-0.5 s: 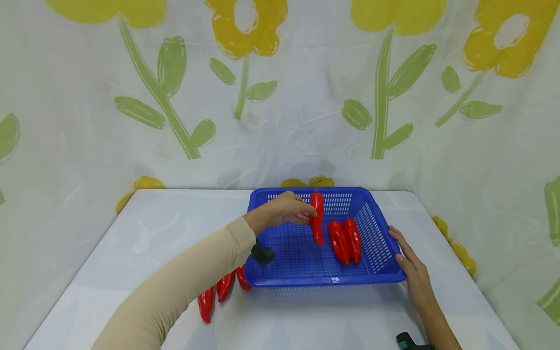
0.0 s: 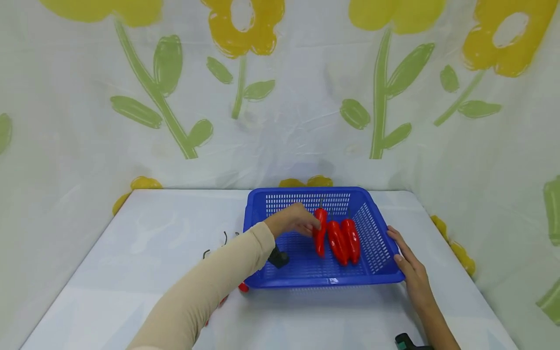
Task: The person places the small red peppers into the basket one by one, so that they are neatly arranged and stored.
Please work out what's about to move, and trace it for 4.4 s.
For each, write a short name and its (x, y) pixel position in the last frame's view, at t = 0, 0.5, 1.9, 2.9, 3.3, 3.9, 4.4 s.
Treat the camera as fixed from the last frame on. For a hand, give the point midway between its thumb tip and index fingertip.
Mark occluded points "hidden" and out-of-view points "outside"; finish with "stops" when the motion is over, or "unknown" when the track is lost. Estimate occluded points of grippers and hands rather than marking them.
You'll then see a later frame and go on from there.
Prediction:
small red pepper: (320, 231) (319, 237) (307, 237) (320, 241) stops
left hand: (316, 226) (314, 230) (301, 228) (313, 239) (312, 225) (277, 210) (237, 213)

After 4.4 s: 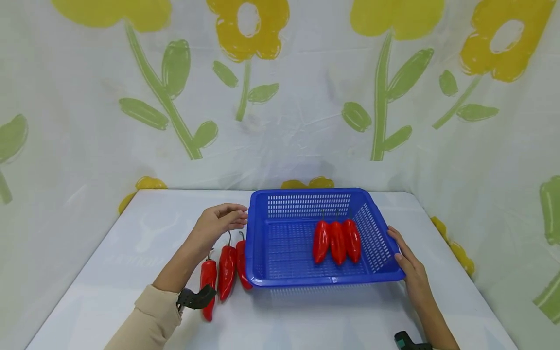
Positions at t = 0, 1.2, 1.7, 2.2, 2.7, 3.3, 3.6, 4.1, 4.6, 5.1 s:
small red pepper: (208, 285) (208, 285) (206, 290) (206, 290) (204, 286) (217, 263) (234, 248) (262, 233) (283, 229) (294, 233)
left hand: (242, 212) (198, 261) (203, 272) (204, 276) (201, 273) (212, 247) (228, 232) (258, 219) (279, 217) (290, 221)

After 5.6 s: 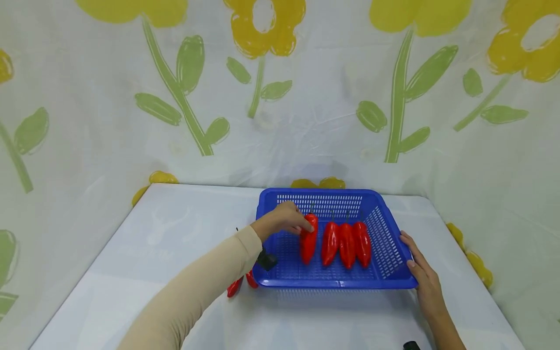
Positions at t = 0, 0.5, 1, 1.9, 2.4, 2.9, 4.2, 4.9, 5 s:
left hand: (306, 227) (311, 227) (309, 229) (309, 227) (308, 223) (302, 217) (240, 220) (231, 234) (229, 236)

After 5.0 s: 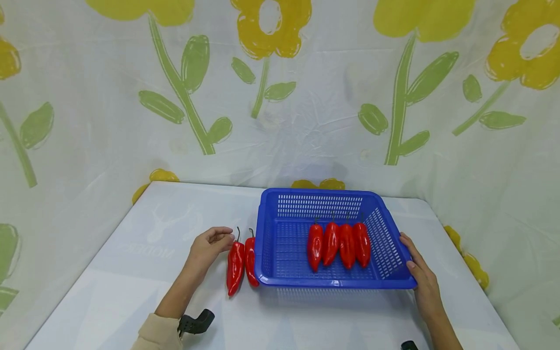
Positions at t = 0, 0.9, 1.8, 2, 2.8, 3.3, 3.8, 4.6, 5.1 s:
small red pepper: (235, 268) (236, 268) (230, 258) (231, 251) (261, 228) (279, 224) (294, 229) (300, 236) (301, 240)
left hand: (231, 234) (230, 257) (223, 246) (224, 239) (252, 214) (272, 212) (289, 218) (294, 223) (294, 226)

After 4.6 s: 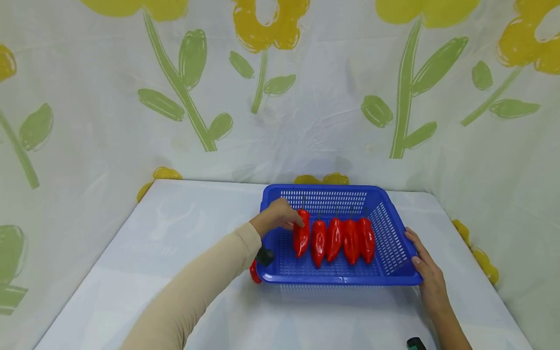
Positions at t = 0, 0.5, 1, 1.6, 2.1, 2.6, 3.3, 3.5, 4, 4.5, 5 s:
left hand: (296, 220) (297, 223) (297, 224) (302, 227) (297, 217) (288, 205) (268, 203) (260, 204) (248, 220) (243, 241) (248, 248)

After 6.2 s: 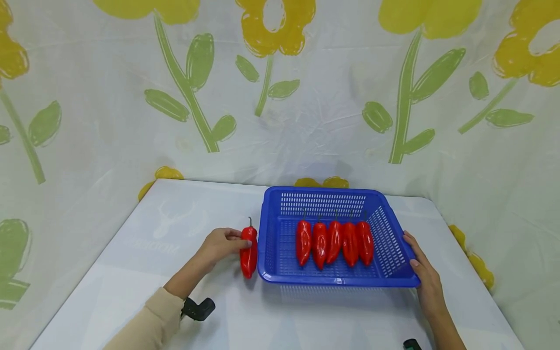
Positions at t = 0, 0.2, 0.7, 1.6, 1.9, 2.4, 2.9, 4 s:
small red pepper: (248, 252) (246, 249) (242, 243) (268, 229) (280, 225) (288, 228) (291, 230) (289, 244)
left hand: (242, 243) (241, 239) (236, 230) (263, 215) (274, 211) (285, 215) (287, 222) (289, 230)

